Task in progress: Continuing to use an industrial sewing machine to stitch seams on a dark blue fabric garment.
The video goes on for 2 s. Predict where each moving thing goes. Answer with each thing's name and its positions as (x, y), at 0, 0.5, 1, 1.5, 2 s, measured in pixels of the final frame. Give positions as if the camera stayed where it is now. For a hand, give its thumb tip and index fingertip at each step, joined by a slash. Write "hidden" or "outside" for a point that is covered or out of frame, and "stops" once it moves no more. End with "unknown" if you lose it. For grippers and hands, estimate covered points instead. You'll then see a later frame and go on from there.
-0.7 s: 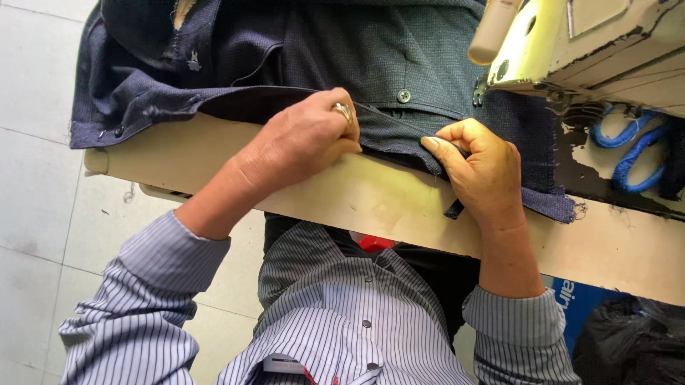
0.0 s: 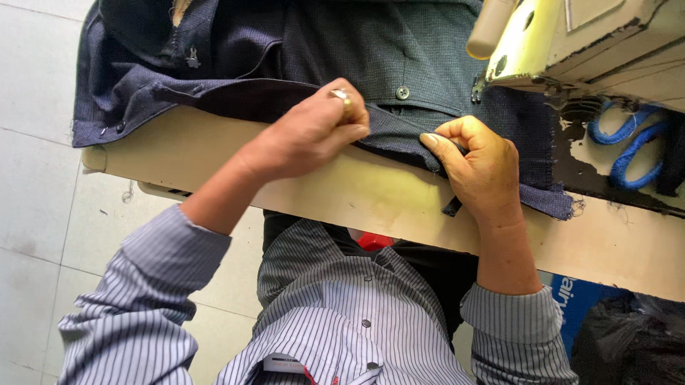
left hand: (367, 134)/(357, 138) (368, 127)/(354, 135) (346, 98)/(333, 102) (366, 136)/(358, 134) (335, 89)/(336, 96)
right hand: (430, 139)/(437, 137) (427, 140)/(435, 139) (425, 144)/(438, 143) (404, 152)/(409, 149) (414, 142)/(419, 148)

